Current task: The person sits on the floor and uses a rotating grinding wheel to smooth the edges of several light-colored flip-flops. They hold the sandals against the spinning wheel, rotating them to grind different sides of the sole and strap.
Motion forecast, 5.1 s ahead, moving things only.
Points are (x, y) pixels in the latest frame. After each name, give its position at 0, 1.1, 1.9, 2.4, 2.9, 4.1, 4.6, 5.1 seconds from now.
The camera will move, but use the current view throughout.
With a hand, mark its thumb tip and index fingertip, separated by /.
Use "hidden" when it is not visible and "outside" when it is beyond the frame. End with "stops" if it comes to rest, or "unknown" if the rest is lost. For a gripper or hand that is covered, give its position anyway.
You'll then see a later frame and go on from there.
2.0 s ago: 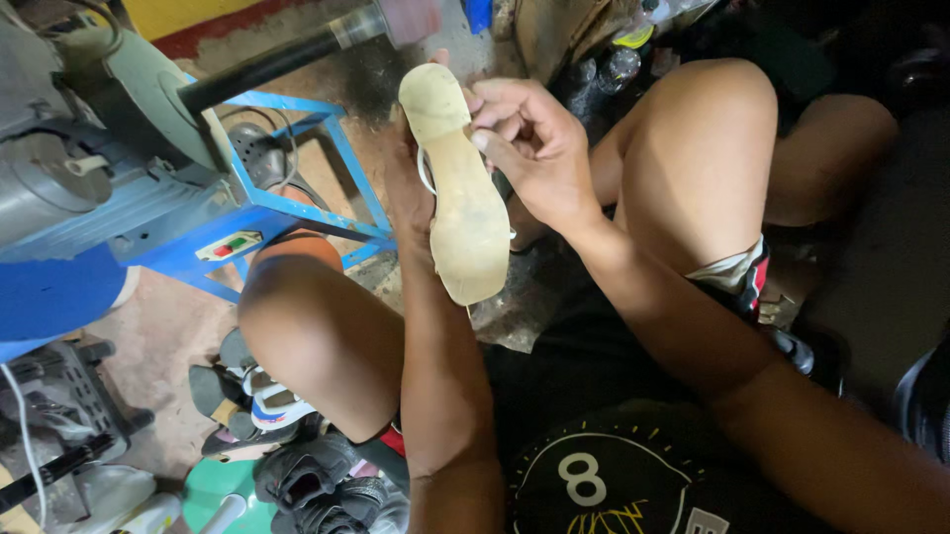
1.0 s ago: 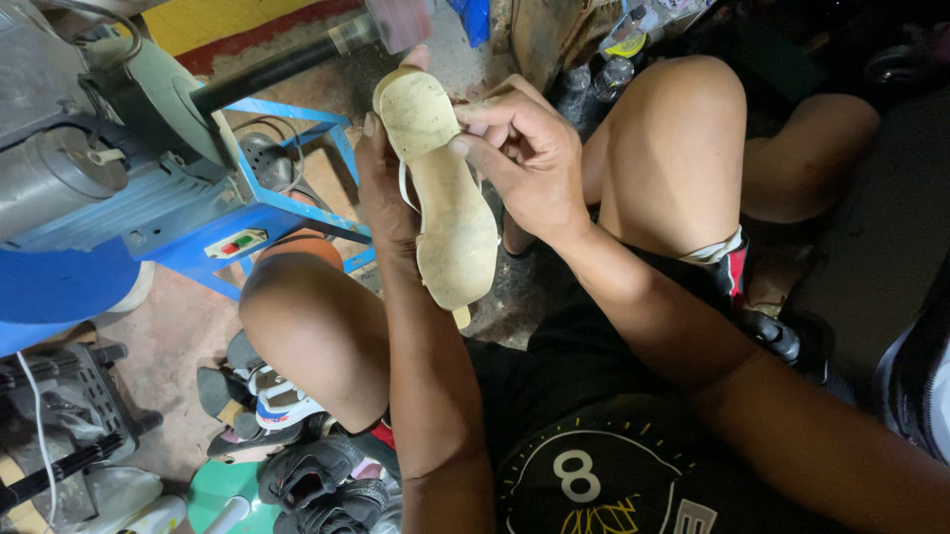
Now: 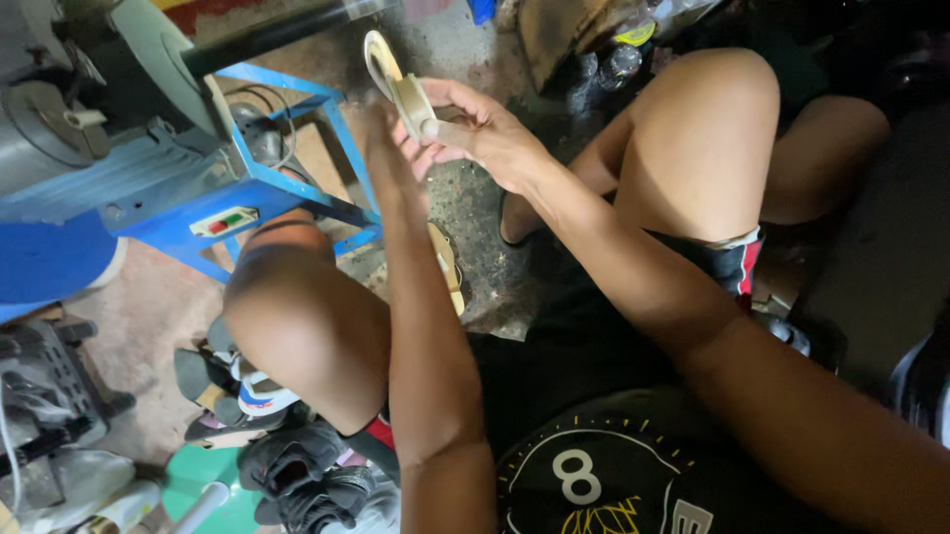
cream heeled sandal with white straps: (404, 89) (410, 69) (413, 65) (415, 65) (416, 66) (488, 92) (481, 106) (452, 116)
left hand: (371, 103)/(402, 101) (374, 57)/(388, 52) (376, 54)/(393, 47) (376, 53)/(395, 47) (379, 57)/(393, 48) (422, 114)/(456, 111) (435, 95)/(464, 92) (432, 109)/(470, 118)
right hand: (427, 131)/(410, 92) (422, 76)/(410, 72) (423, 76)/(412, 66) (427, 76)/(415, 63) (428, 80)/(415, 55) (509, 123)/(499, 101) (471, 183)/(488, 121) (473, 158)/(458, 126)

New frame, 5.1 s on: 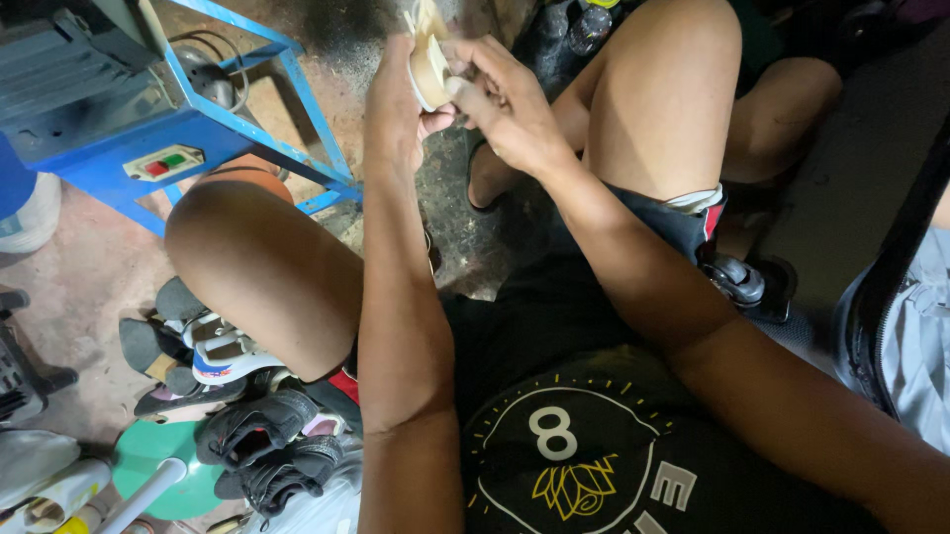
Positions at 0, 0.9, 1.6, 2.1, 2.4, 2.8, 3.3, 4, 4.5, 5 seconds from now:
cream heeled sandal with white straps: (429, 44) (445, 27) outside outside outside outside outside outside outside outside
left hand: (407, 37)/(448, 53) (379, 61)/(451, 41) (470, 53)/(465, 28) (481, 35)/outside outside outside outside outside (487, 19)/outside outside
right hand: (452, 90)/(436, 53) (538, 61)/(496, 20) outside/(517, 4) outside outside outside outside outside outside outside

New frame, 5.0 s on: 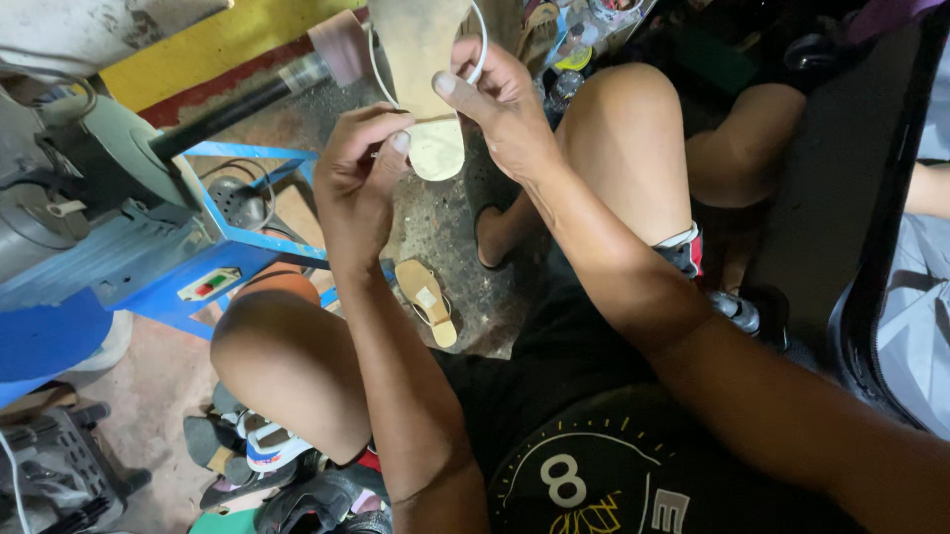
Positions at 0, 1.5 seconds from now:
cream heeled sandal with white straps: (423, 62) (477, 183)
left hand: (407, 142)/(405, 121) (433, 307)/(409, 320)
right hand: (440, 83)/(440, 73) (521, 138)/(477, 146)

